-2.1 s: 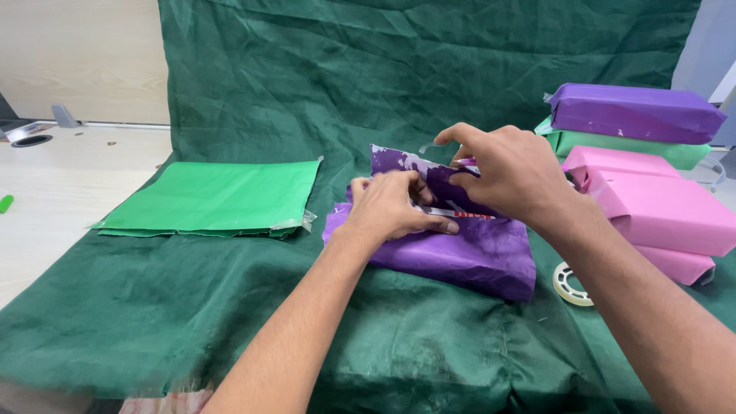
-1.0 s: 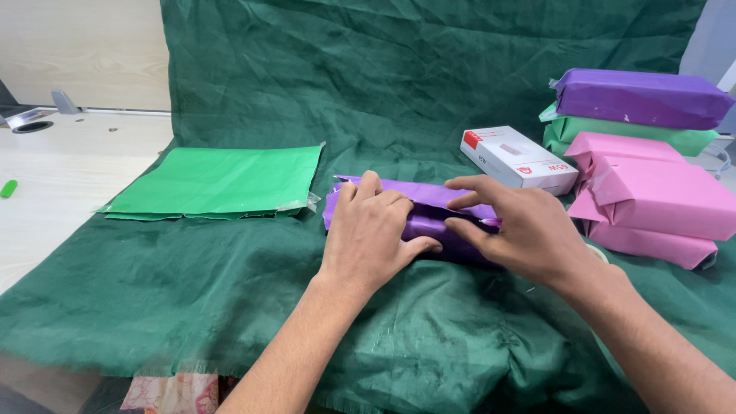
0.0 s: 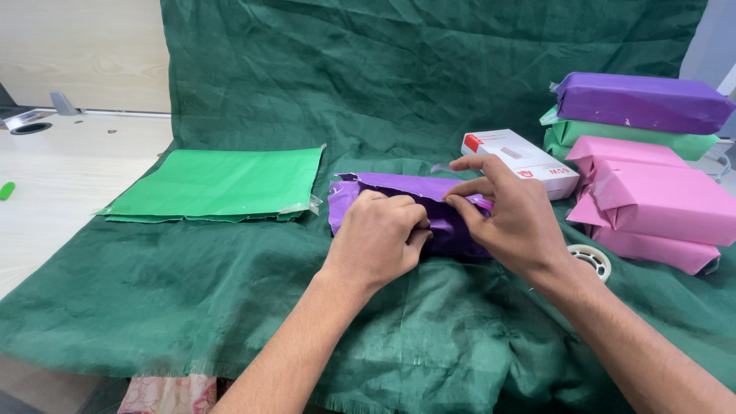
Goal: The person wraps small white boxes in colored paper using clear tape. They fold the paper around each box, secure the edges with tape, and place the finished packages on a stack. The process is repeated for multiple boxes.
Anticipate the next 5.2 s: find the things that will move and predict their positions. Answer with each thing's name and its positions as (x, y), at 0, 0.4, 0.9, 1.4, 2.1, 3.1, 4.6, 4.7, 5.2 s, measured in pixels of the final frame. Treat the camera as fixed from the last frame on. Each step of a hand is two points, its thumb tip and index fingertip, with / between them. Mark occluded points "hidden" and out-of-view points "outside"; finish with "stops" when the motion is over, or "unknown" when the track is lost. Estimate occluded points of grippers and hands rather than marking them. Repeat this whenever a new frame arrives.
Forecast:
box wrapped in purple paper: (416, 214) (418, 214) (423, 212) (429, 208) (426, 208) (428, 210) (432, 209) stops
pink pen-shaped cutter: (481, 202) (476, 193) (470, 181) (465, 170) (472, 179) (487, 203) (486, 219) (494, 219) (530, 222)
strip of clear tape: (440, 168) (444, 161) (436, 158) (424, 157) hidden hidden hidden hidden hidden
left hand: (426, 236)/(416, 228) (432, 248)/(437, 201) (436, 255)/(443, 203) (445, 250)/(448, 197) (452, 252)/(453, 198) (453, 235)/(432, 211) (434, 227)/(436, 217) stops
right hand: (452, 201)/(458, 164) (456, 188)/(462, 156) (456, 197)/(451, 152) (452, 172)/(441, 153) (462, 180)/(451, 157) (455, 214)/(471, 191) (452, 232)/(465, 186) (451, 230)/(453, 192) (501, 230)/(513, 190)

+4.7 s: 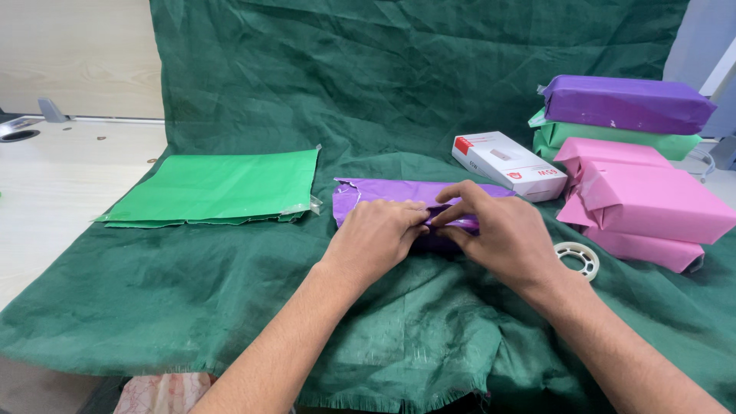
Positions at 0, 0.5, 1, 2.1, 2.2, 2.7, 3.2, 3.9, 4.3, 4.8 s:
box wrapped in purple paper: (421, 212) (424, 214) (421, 213) (418, 211) (419, 210) (421, 204) (415, 172) (416, 178) (427, 196) (432, 204)
pink pen-shaped cutter: (479, 220) (515, 222) (478, 223) (500, 228) (500, 228) (498, 227) (488, 240) (467, 180) (458, 154) (449, 137)
left hand: (424, 228)/(424, 218) (427, 230)/(426, 218) (430, 233)/(428, 219) (426, 240)/(415, 218) (427, 230)/(418, 210) (421, 200)/(423, 227) (423, 206)/(404, 200) (410, 214)/(416, 177) (424, 232)/(419, 191) (439, 239)/(436, 199)
right hand: (438, 231)/(439, 193) (487, 230)/(497, 191) (449, 227)/(452, 184) (448, 223)/(448, 193) (447, 215)/(452, 188) (435, 214)/(443, 190) (437, 232)/(442, 193) (442, 153)/(452, 132) (430, 175)/(432, 159) (433, 147)/(436, 117)

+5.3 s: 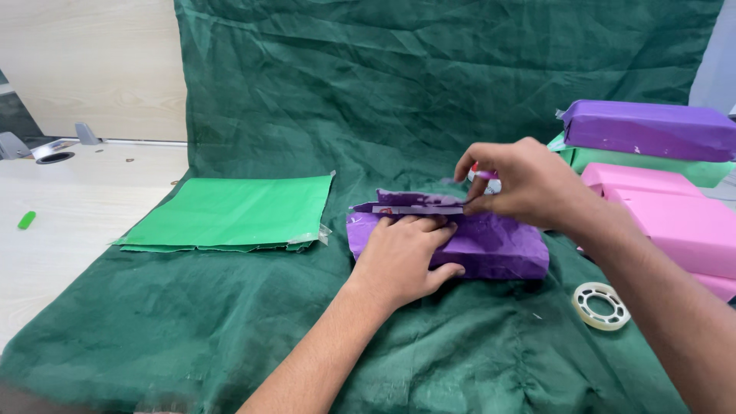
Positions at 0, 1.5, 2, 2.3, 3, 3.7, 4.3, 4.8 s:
pink pen-shaped cutter: (485, 175) hidden hidden hidden (533, 325) (492, 327) (526, 345) (542, 320)
strip of clear tape: (449, 181) hidden hidden hidden (476, 234) (465, 243) stops
left hand: (461, 272)/(451, 226) (456, 265)/(454, 236) (444, 281)/(456, 243) (432, 278)/(453, 241) (440, 262)/(463, 246) (431, 261)/(461, 232) (431, 266)/(453, 243) (435, 264)/(455, 243)
right hand: (468, 211)/(464, 177) (478, 256)/(486, 226) (491, 260)/(495, 235) (487, 260)/(497, 240) (497, 237)/(490, 251) (493, 246)/(475, 248) (489, 266)/(478, 268) (483, 299)/(471, 249)

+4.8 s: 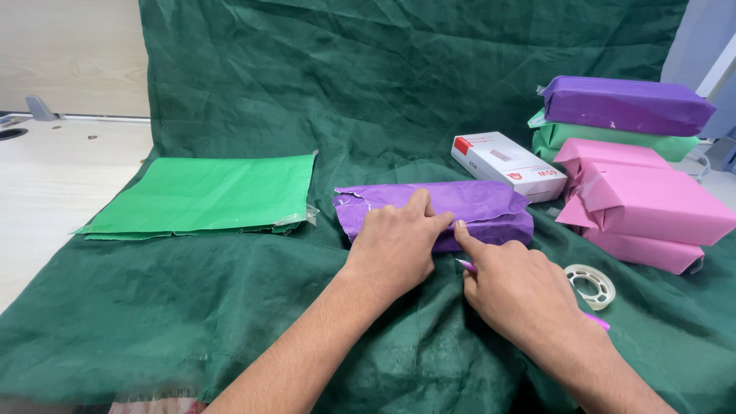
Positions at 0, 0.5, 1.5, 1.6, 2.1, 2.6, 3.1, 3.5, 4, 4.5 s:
box wrapped in purple paper: (432, 214) (432, 215) (434, 212) (434, 210) (410, 209) (438, 219) (446, 235) (440, 240) (440, 242) (445, 244)
pink pen-shaped cutter: (531, 293) (585, 234) (562, 221) (563, 224) (442, 201) (526, 238) (511, 198) (515, 205) (554, 263) (503, 195)
left hand: (426, 241)/(446, 220) (446, 234)/(435, 229) (432, 232)/(444, 213) (431, 235)/(437, 208) (395, 183)/(342, 179) (416, 191)/(378, 165) (426, 211)/(391, 176) (420, 213)/(389, 175) (420, 217)/(378, 187) (427, 217)/(390, 179)
right hand: (474, 274)/(461, 226) (470, 231)/(464, 219) (468, 235)/(455, 224) (465, 231)/(453, 221) (413, 217)/(425, 202) (465, 190)/(459, 213) (456, 166)/(469, 180) (471, 217)/(483, 230) (488, 237)/(498, 254) (451, 171)/(464, 177)

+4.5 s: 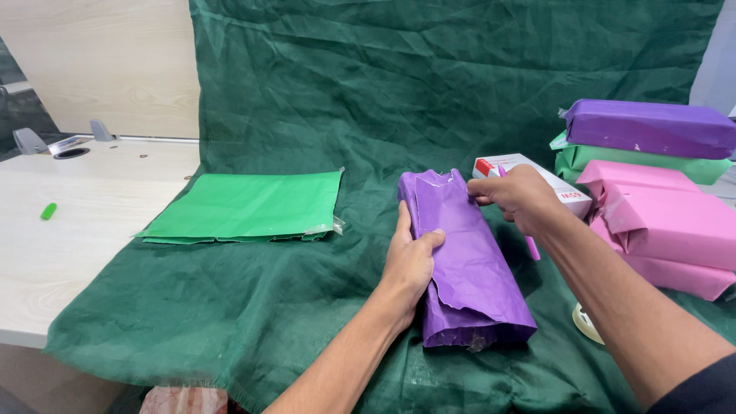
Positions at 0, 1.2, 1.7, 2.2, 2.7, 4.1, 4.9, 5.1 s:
box wrapped in purple paper: (460, 261) (453, 247) (443, 239) (470, 248) (482, 231) (451, 241) (474, 246) (474, 246)
clear tape roll: (595, 323) (595, 323) (595, 323) (595, 323) (595, 323) (595, 323) (592, 305) (591, 304)
pink pen-shaped cutter: (519, 215) (530, 268) (533, 290) (566, 291) (553, 313) (637, 279) (666, 352) (659, 354)
left hand: (441, 234)/(408, 198) (427, 226)/(427, 191) (413, 217)/(420, 190) (418, 210)/(412, 200) (419, 216)/(423, 223) (441, 224)/(452, 236) (578, 308)/(571, 287) (570, 308)/(566, 300)
right hand: (468, 191)/(480, 197) (490, 205)/(496, 214) (488, 222)/(492, 233) (480, 213)/(487, 228) (496, 205)/(482, 210) (581, 305)/(576, 283) (598, 335)/(588, 304) (598, 339)/(585, 305)

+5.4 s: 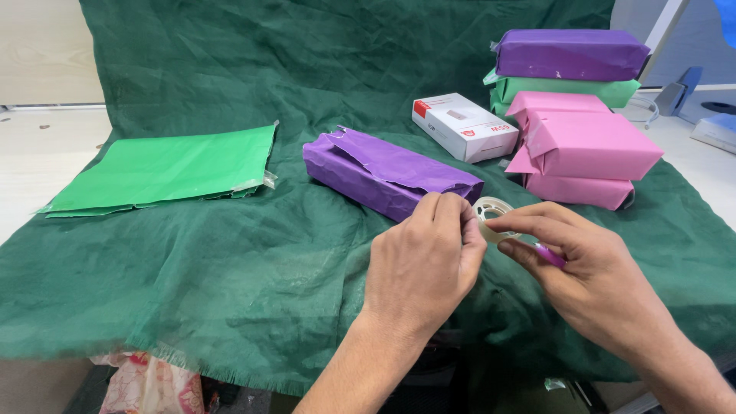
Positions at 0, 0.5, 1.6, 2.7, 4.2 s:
clear tape roll: (497, 219) (501, 218) (496, 211) (493, 205) (499, 199)
pink pen-shaped cutter: (550, 255) (552, 253) (548, 246) (550, 236) (552, 239)
left hand: (476, 221)/(462, 218) (477, 220)/(473, 216) (476, 216)/(465, 219) (479, 209)/(471, 209) (477, 203)/(478, 205)
right hand: (508, 250)/(493, 222) (511, 249)/(493, 222) (507, 240)/(495, 216) (505, 229)/(498, 204) (506, 227)/(505, 204)

